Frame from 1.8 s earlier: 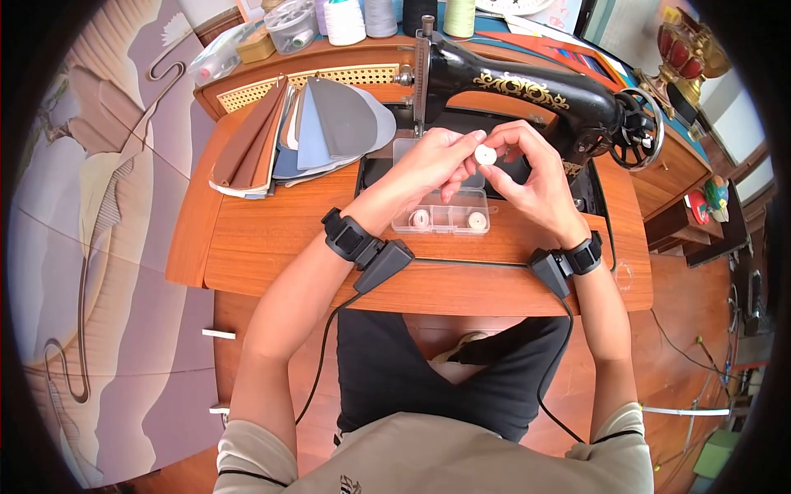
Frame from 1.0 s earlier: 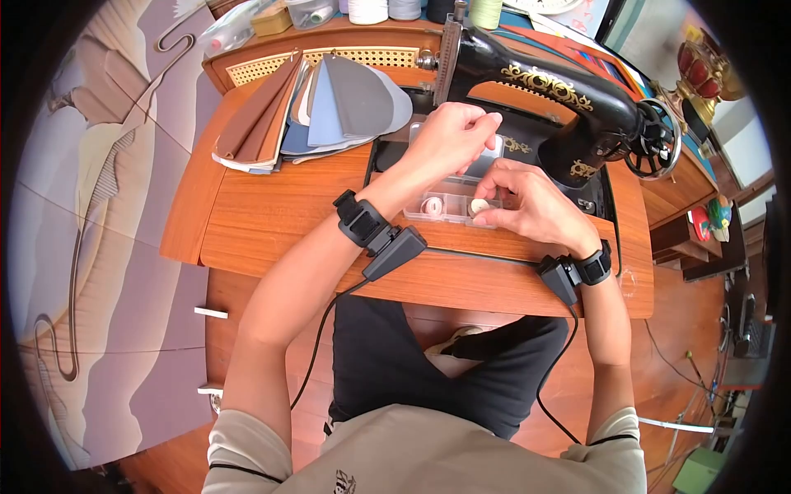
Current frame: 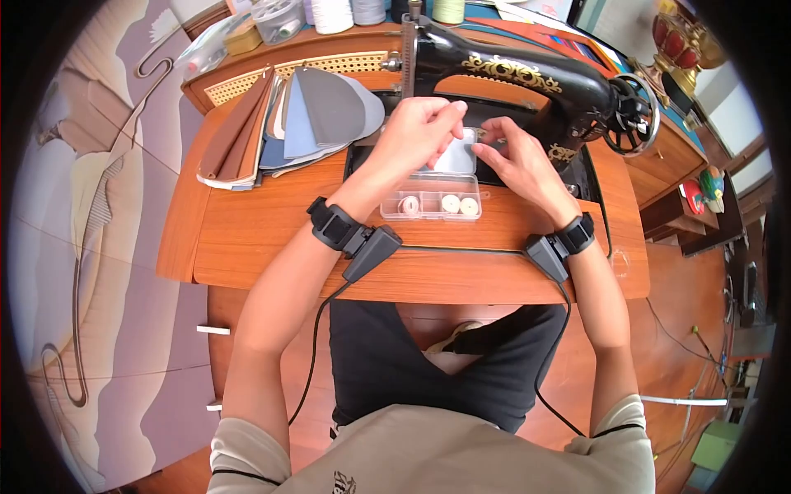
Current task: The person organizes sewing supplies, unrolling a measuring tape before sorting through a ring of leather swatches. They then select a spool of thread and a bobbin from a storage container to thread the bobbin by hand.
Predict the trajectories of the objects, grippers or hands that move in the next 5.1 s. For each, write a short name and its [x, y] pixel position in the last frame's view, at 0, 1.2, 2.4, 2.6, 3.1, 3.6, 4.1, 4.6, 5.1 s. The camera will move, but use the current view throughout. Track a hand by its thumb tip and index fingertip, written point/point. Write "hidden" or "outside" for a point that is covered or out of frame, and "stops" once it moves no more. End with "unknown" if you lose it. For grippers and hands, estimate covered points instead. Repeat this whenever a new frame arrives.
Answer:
clear plastic bobbin box: [431, 198] [451, 203] [448, 197] [446, 196] [445, 197] [442, 203] [429, 148] [242, 61] [217, 15]
left hand: [465, 106]/[458, 138] [459, 207]/[462, 164] [435, 221]/[473, 182] [430, 224]/[473, 184] [423, 229]/[467, 178] [414, 215]/[419, 171] [358, 148]/[381, 137] [213, 77]/[212, 74] [222, 20]/[199, 21]
right hand: [477, 149]/[487, 134] [495, 124]/[474, 165] [484, 131]/[473, 161] [480, 133]/[470, 161] [483, 135]/[476, 159] stops

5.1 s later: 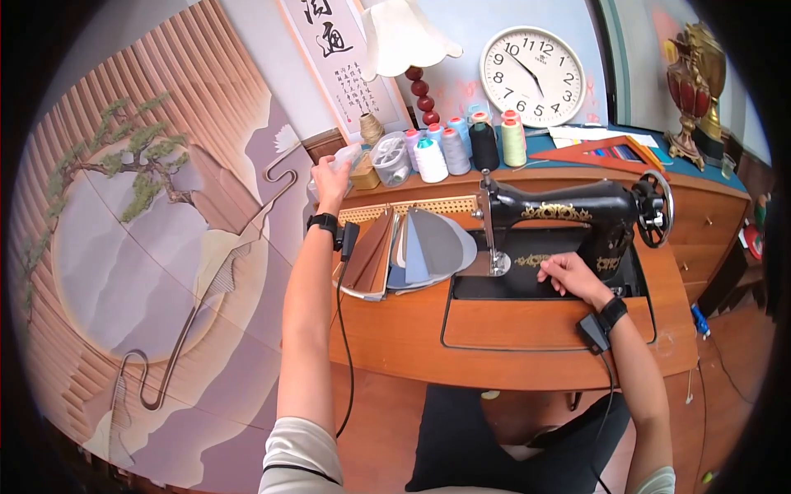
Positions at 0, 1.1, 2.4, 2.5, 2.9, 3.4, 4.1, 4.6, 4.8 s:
clear plastic bobbin box: [345, 158] [360, 161] stops
left hand: [349, 163]/[330, 159] [340, 173]/[340, 168] [407, 237]/[384, 222] stops
right hand: [543, 263]/[543, 279] [543, 261]/[542, 277] [543, 265]/[544, 278] [545, 265]/[545, 275] [549, 264]/[548, 267] [540, 275]/[543, 260] [532, 278]/[538, 246] stops

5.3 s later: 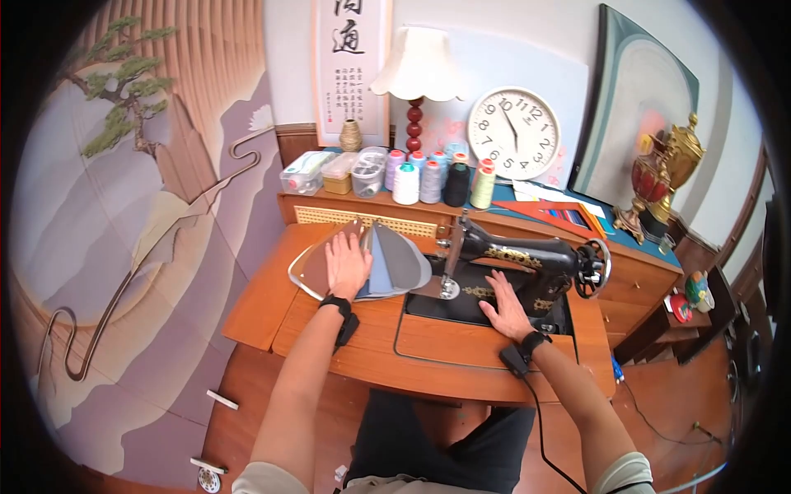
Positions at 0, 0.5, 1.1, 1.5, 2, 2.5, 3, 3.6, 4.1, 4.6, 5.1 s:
left hand: [366, 252]/[351, 234] [365, 252]/[351, 233] [366, 249]/[347, 228] [408, 301]/[398, 251] [463, 448]/[488, 394] outside outside/[500, 492] outside [432, 349]/[434, 354] [440, 345]/[443, 350] [439, 347]/[443, 351]

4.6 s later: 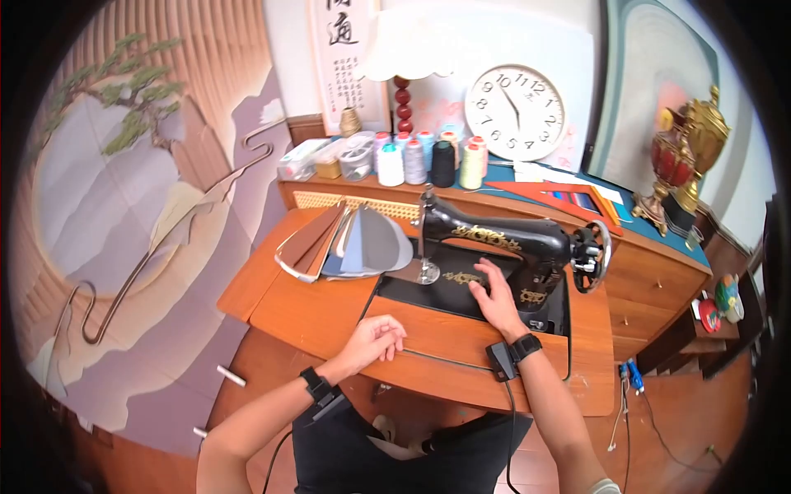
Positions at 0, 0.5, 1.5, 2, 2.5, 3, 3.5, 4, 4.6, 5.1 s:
right hand: [473, 285]/[477, 266] [468, 288]/[470, 275] [457, 286]/[456, 279] stops

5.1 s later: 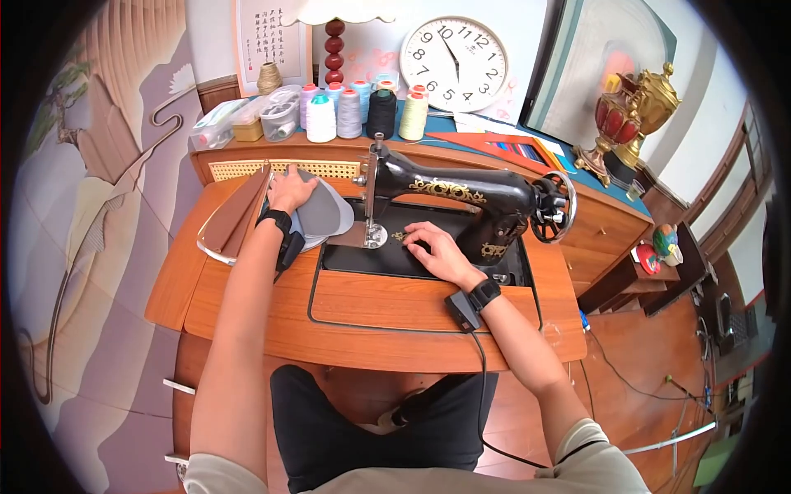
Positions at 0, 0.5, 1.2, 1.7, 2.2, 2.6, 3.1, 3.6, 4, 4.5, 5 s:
left hand: [316, 181]/[292, 166] [314, 181]/[298, 168] [304, 180]/[297, 167] [300, 177]/[292, 156] [310, 175]/[293, 160] [308, 178]/[297, 160] [310, 177]/[292, 163] [314, 169]/[293, 168] stops

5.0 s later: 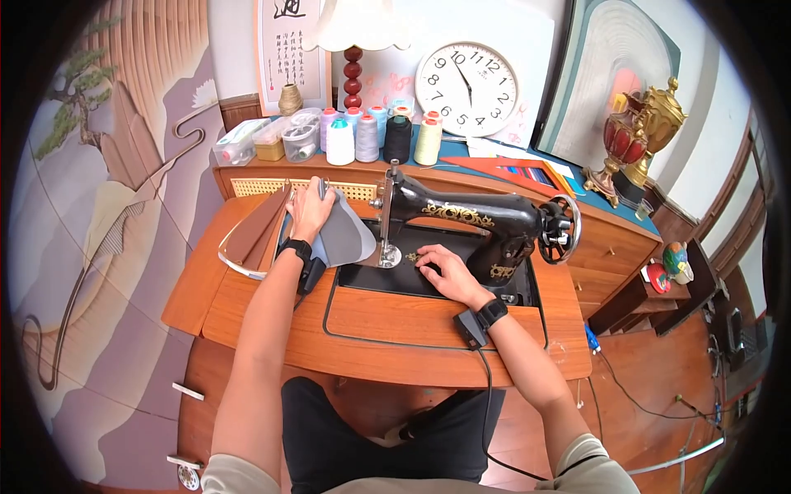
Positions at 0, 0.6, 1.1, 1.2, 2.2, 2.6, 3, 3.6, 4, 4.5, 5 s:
ring of gray and blue leather swatches: [339, 230] [341, 236] [332, 226] [332, 216] [408, 347] [410, 350] [412, 351] [413, 359] stops
left hand: [331, 190]/[319, 187] [334, 184]/[323, 181] [310, 173]/[306, 160] [293, 150]/[295, 136] [413, 288]/[406, 275] [421, 296]/[409, 272] [422, 292]/[398, 268] [427, 303]/[408, 260] [428, 301]/[407, 266] [424, 298]/[400, 264] [424, 296]/[396, 267]
right hand: [425, 270]/[421, 266] [429, 266]/[426, 265] [429, 267]/[426, 266] [430, 267]/[427, 265] [428, 253]/[422, 254] [410, 270]/[406, 273] [417, 266]/[405, 278] [416, 269]/[400, 268] [419, 266]/[409, 274] [425, 269]/[411, 257] [416, 273]/[413, 264]

